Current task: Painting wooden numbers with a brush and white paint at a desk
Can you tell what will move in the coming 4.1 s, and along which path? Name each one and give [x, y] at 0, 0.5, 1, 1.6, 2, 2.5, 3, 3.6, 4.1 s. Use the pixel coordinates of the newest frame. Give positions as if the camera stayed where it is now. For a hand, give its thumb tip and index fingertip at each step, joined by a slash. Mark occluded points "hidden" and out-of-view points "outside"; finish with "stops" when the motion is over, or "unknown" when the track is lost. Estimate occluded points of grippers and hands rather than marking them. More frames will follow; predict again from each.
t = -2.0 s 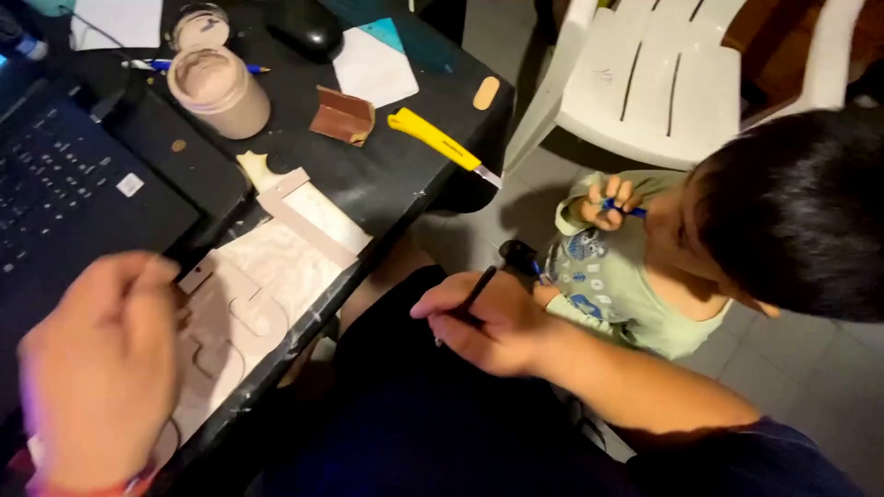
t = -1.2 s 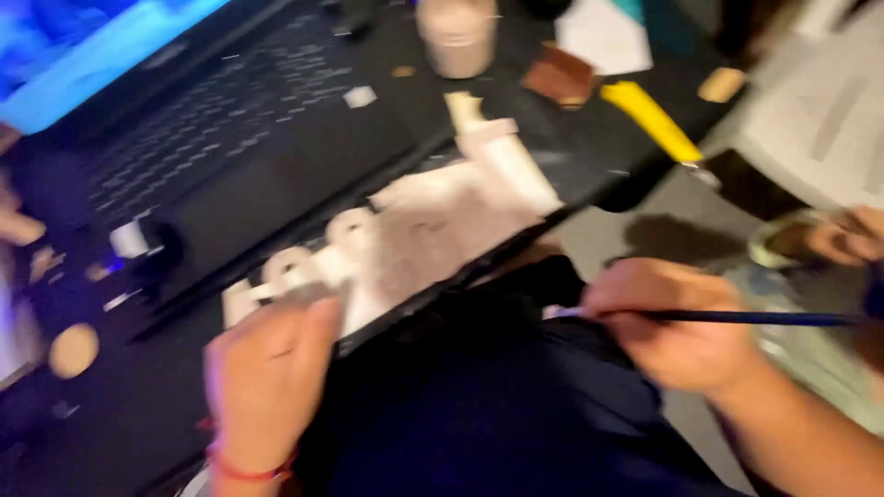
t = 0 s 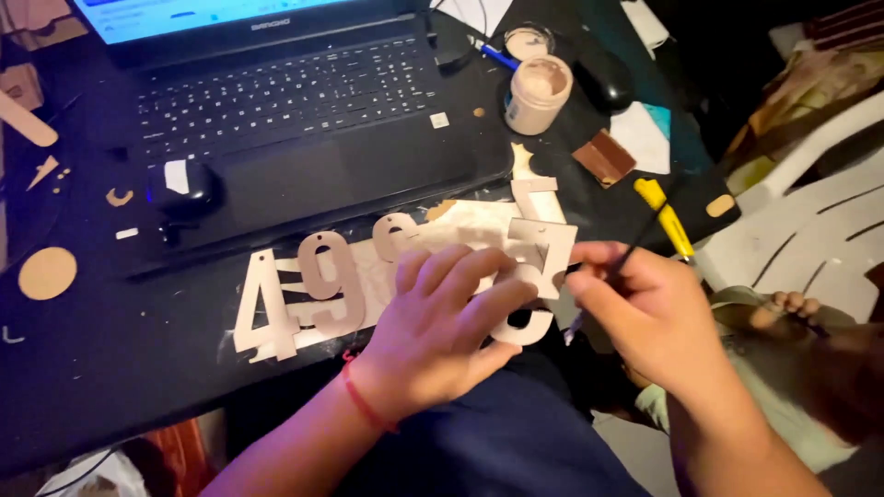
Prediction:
black-handled paintbrush: [616, 266] [626, 260] [701, 41] [623, 21] [712, 60] [728, 91] [751, 101] [655, 29] [587, 29]
wooden number 5: [529, 279] [542, 286] [500, 285] [467, 317] [481, 300] [506, 266] [467, 263] [488, 272] [476, 284]
left hand: [514, 339]/[527, 290] [532, 335]/[542, 332] [487, 313]/[510, 314] [457, 339]/[466, 308] [467, 310]/[484, 280] [496, 315]/[523, 296] [464, 307]/[483, 278] [485, 314]/[506, 295] [471, 322]/[496, 307]
right hand: [573, 278]/[565, 263] [570, 273]/[588, 307] [703, 35]/[718, 6] [593, 35]/[598, 20] [690, 56]/[705, 50] [735, 91]/[741, 83] [774, 101]/[780, 89] [648, 22]/[651, 14] [560, 51]/[565, 49]

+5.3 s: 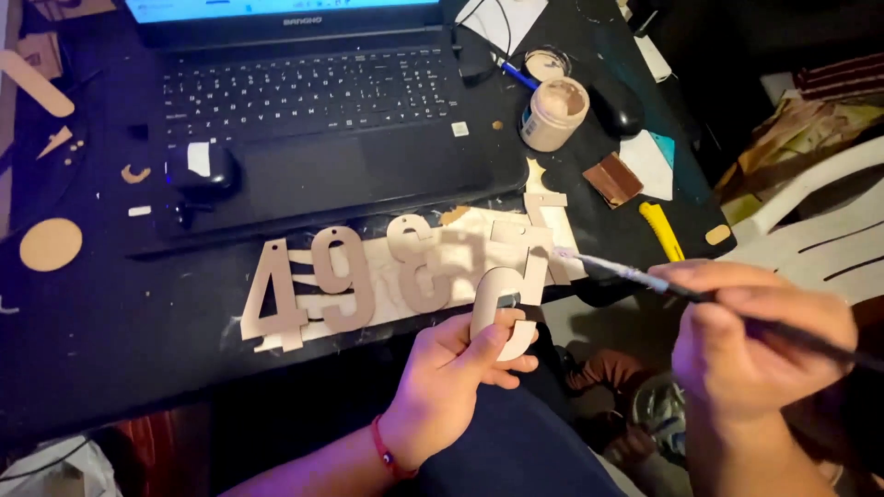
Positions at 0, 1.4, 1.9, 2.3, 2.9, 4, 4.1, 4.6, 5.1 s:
black-handled paintbrush: [718, 308] [683, 364] [710, 327] [715, 305] [721, 299] [686, 354] [679, 347] [690, 351] [696, 354]
wooden number 5: [510, 283] [502, 288] [501, 295] [507, 298] [510, 300] [518, 302] [519, 301] [516, 301] [507, 302]
left hand: [498, 327]/[525, 319] [490, 333]/[517, 324] [488, 341]/[514, 333] [493, 345]/[516, 334] [491, 346]/[513, 338] [498, 346]/[520, 339] [501, 346]/[520, 339] [499, 346]/[520, 339] [489, 347]/[511, 342]
right hand: [700, 311]/[728, 295] [646, 369]/[674, 348] [674, 332]/[700, 318] [670, 314]/[688, 308] [686, 315]/[715, 315] [644, 350]/[667, 339] [618, 336]/[646, 331] [628, 334]/[661, 334] [633, 343]/[669, 343]

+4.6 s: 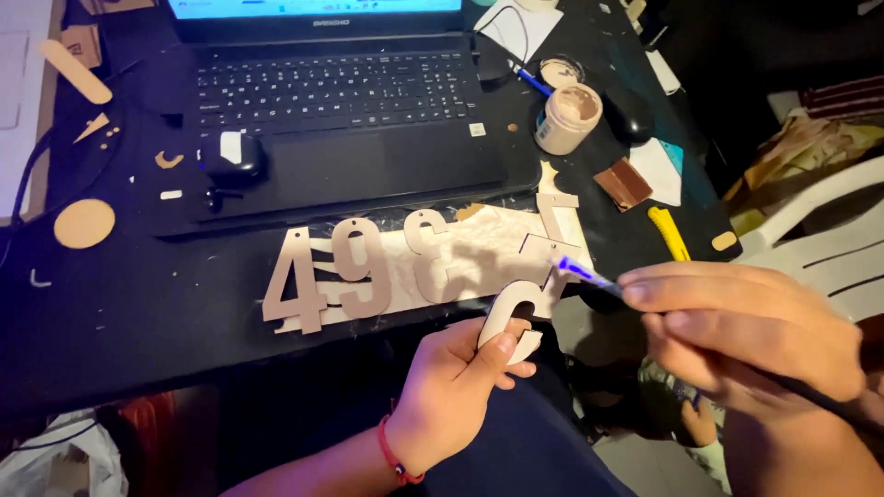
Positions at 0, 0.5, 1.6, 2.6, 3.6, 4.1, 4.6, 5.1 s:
black-handled paintbrush: [698, 335] [704, 338] [742, 300] [718, 280] [739, 336] [724, 349] [687, 349] [692, 322]
wooden number 5: [528, 294] [518, 295] [516, 296] [516, 298] [510, 291] stops
left hand: [510, 336]/[530, 331] [501, 337]/[521, 334] [498, 339]/[516, 342] [497, 340]/[516, 336] [474, 332]/[479, 310] [492, 324]/[502, 338] [491, 321]/[489, 356] [494, 324]/[495, 354]
right hand: [639, 321]/[670, 319] [643, 329]/[678, 326] [744, 319]/[780, 304] [669, 283]/[697, 283] [820, 413]/[843, 374] [721, 359]/[748, 358] [632, 327]/[654, 316] [634, 307]/[660, 296]

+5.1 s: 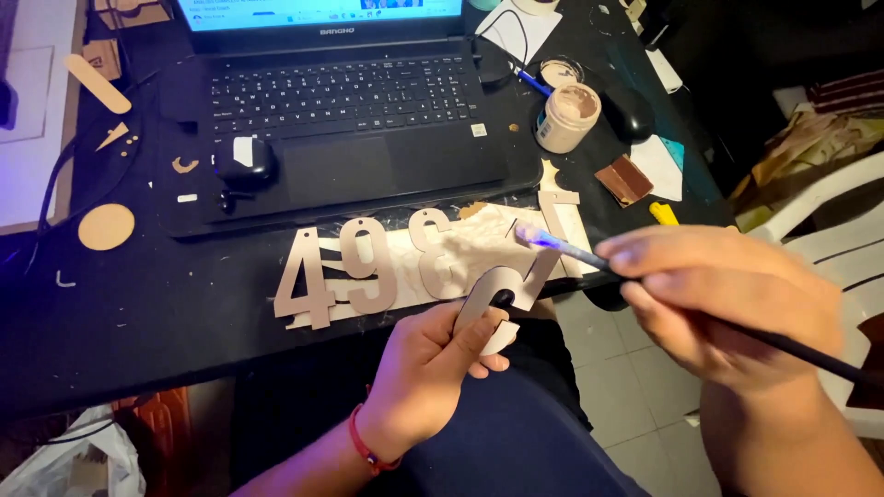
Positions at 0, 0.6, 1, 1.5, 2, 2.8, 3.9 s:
black-handled paintbrush: [684, 305] [710, 301] [686, 318] [637, 378] [611, 365] [681, 301] [667, 349]
wooden number 5: [508, 280] [499, 276] [499, 273] [518, 279] [514, 282] [496, 265] [489, 264]
left hand: [496, 316]/[499, 346] [486, 316]/[492, 346] [487, 311]/[486, 344] [485, 330]/[484, 307] [482, 327]/[493, 303] [476, 312]/[496, 313] [475, 306]/[495, 326]
right hand: [629, 292]/[652, 281] [655, 293]/[677, 279] [648, 314]/[675, 304] [633, 409]/[651, 393] [603, 379]/[634, 381] [679, 316]/[698, 307] [633, 343]/[643, 330]

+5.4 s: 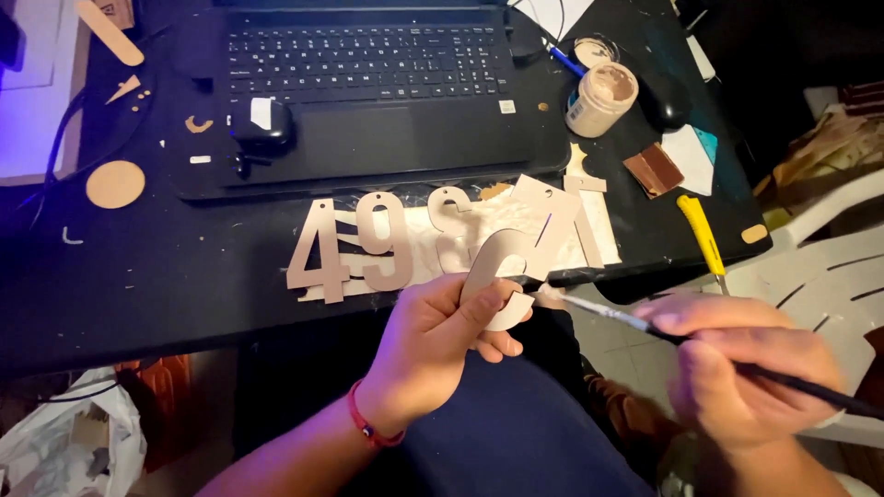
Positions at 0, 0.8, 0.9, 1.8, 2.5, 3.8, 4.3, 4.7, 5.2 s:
black-handled paintbrush: [711, 356] [679, 298] [675, 295] [657, 336] [626, 336] [596, 361] [666, 305] [654, 324] [616, 375]
wooden number 5: [518, 247] [526, 247] [530, 249] [518, 230] [511, 226] [520, 235] [528, 239] [534, 231] [538, 231]
left hand: [502, 290]/[520, 304] [501, 292]/[525, 311] [505, 292]/[528, 314] [505, 283]/[535, 288] [505, 288]/[530, 275] [502, 299]/[527, 301] [505, 324]/[527, 311] [519, 314]/[531, 303] [501, 318]/[525, 320]
right hand: [692, 351]/[685, 337] [666, 303]/[687, 292] [652, 294]/[679, 285] [661, 349]/[692, 345] [621, 338]/[642, 344] [579, 360]/[606, 370] [608, 287]/[639, 288] [627, 324]/[653, 305] [590, 382]/[620, 377]

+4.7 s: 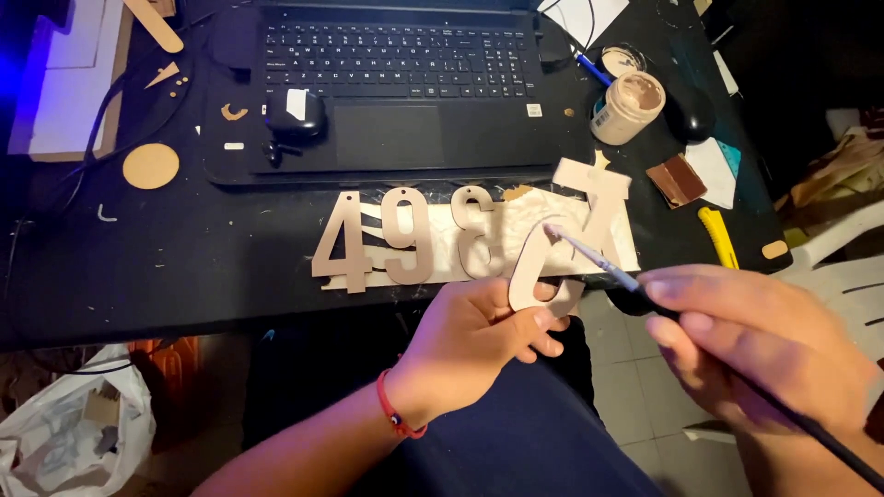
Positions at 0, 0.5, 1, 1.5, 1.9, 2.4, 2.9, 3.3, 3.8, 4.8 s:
black-handled paintbrush: [691, 331] [647, 380] [701, 330] [707, 332] [726, 367] [751, 349] [744, 331] [742, 338] [772, 341] [809, 338]
wooden number 5: [565, 235] [570, 234] [566, 237] [571, 246] [572, 247] [565, 247] [564, 248] [564, 249] [564, 248] [550, 245]
left hand: [547, 315]/[558, 306] [528, 319]/[551, 322] [538, 317]/[543, 335] [532, 320]/[542, 346] [534, 320]/[531, 354] [530, 322]/[546, 338] [529, 321]/[543, 337] [531, 325]/[532, 364] [528, 325]/[535, 358] [523, 321]/[535, 335]
right hand: [661, 330]/[691, 313] [620, 385]/[652, 381] [682, 334]/[702, 325] [679, 315]/[708, 316] [662, 344]/[691, 327] [678, 321]/[712, 313] [676, 306]/[702, 297] [682, 310]/[710, 306] [773, 317]/[787, 339] [821, 310]/[809, 326]

